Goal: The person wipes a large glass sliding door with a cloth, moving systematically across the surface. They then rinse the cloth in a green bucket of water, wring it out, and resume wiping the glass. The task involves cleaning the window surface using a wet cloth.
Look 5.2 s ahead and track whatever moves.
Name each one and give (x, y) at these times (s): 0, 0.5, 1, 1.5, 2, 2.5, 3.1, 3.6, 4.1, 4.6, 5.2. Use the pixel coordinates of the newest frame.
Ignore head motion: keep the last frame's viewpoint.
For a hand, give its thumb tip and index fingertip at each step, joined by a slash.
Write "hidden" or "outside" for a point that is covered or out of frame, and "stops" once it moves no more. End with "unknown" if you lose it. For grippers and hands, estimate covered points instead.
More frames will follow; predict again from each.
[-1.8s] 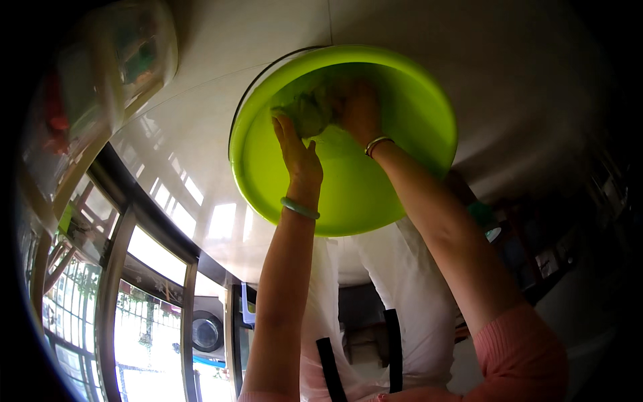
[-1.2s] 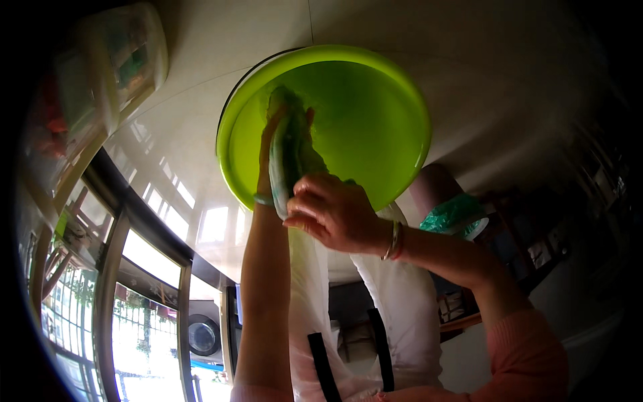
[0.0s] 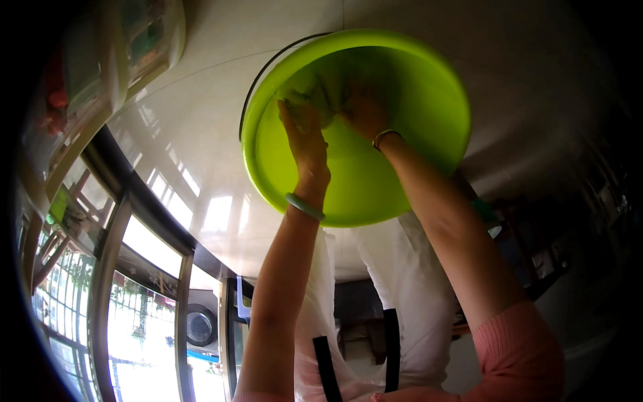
white cloth with teal stripes: (316, 100) (331, 151) (360, 166) (347, 144) (358, 172) (358, 165) (347, 197) (348, 203) (336, 174) (346, 147) (377, 187)
left hand: (316, 106)/(286, 101) (327, 125)/(324, 116) (346, 167)/(363, 155) (375, 173)/(330, 155) (346, 185)/(355, 153) (341, 149)/(335, 135) (379, 247)/(391, 250) (377, 239)/(383, 242) (369, 194)/(379, 192) (361, 199)/(384, 198) (340, 184)/(362, 181)
right hand: (337, 101)/(346, 87) (370, 188)/(336, 177) (390, 120)/(362, 107) (335, 115)/(338, 97) (408, 126)/(374, 110) (387, 132)/(375, 131) (311, 154)/(334, 165) (292, 165)/(326, 192) (298, 129)/(316, 152) (333, 97)/(332, 119) (420, 134)/(403, 129)

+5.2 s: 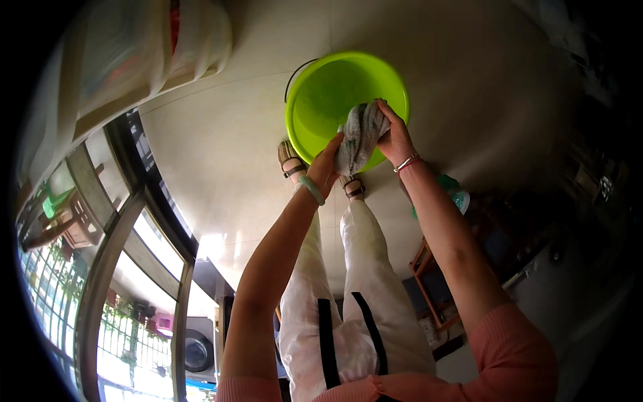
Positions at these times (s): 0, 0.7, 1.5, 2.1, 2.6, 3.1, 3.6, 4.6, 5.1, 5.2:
white cloth with teal stripes: (361, 136) (380, 228) outside outside outside outside outside (134, 375) (109, 379) (107, 373)
left hand: (339, 132)/(351, 138) (379, 252)/(356, 235) outside outside outside outside outside (129, 367)/(124, 357) (111, 373)/(107, 368) (104, 366)/(101, 362)
right hand: (380, 99)/(371, 99) (400, 220)/(374, 192) outside outside outside outside outside/(175, 400) (131, 394)/(128, 382) (119, 391)/(114, 386) (110, 386)/(106, 383)

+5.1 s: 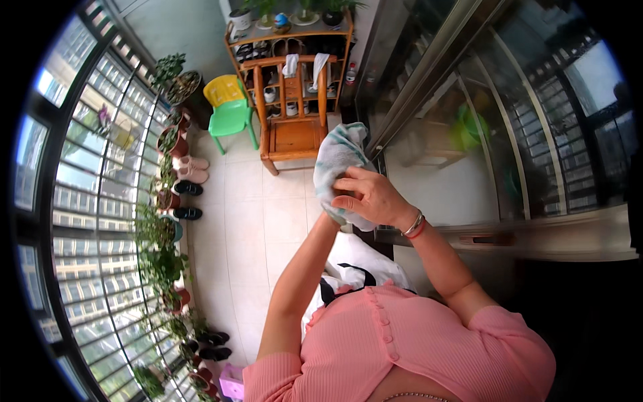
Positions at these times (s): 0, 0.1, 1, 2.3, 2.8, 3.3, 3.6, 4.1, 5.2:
white cloth with teal stripes: (340, 171) (342, 164) (368, 85) (406, 61) outside (425, 25) outside outside hidden
left hand: (347, 174)/(354, 161) (356, 153)/(365, 144) (388, 92)/(393, 96) (432, 67)/(422, 60) outside (448, 43)/(441, 30) (484, 8)/outside outside unknown
right hand: (334, 201)/(336, 186) (337, 168)/(339, 155) (373, 72)/(378, 71) (428, 51)/(422, 48) outside (443, 24)/(434, 17) outside outside unknown

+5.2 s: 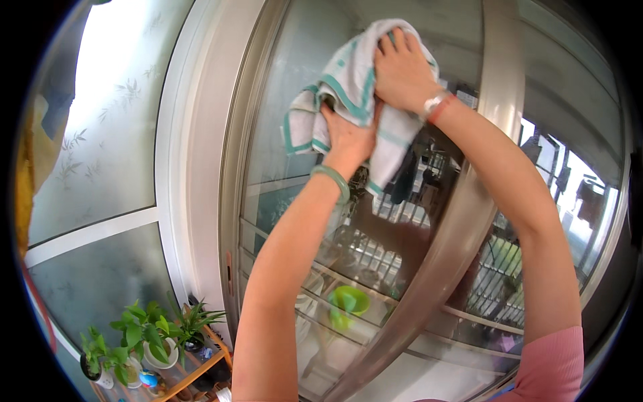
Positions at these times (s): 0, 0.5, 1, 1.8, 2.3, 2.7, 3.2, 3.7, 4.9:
white cloth with teal stripes: (362, 95) (271, 115) (266, 225) (401, 107) (354, 299) (383, 189) (319, 96) (258, 189) (292, 336)
left hand: (381, 110)/(373, 81) (278, 118)/(269, 100) (280, 234)/(265, 220) (443, 134)/(439, 102) (379, 320)/(376, 299) (416, 226)/(424, 188) (334, 93)/(342, 65) (290, 192)/(266, 173) (323, 333)/(301, 330)
right hand: (378, 73)/(381, 52) (268, 91)/(272, 72) (259, 210)/(255, 188) (437, 82)/(435, 54) (369, 300)/(350, 279) (424, 171)/(410, 138) (319, 50)/(335, 22) (251, 152)/(252, 128) (286, 327)/(269, 313)

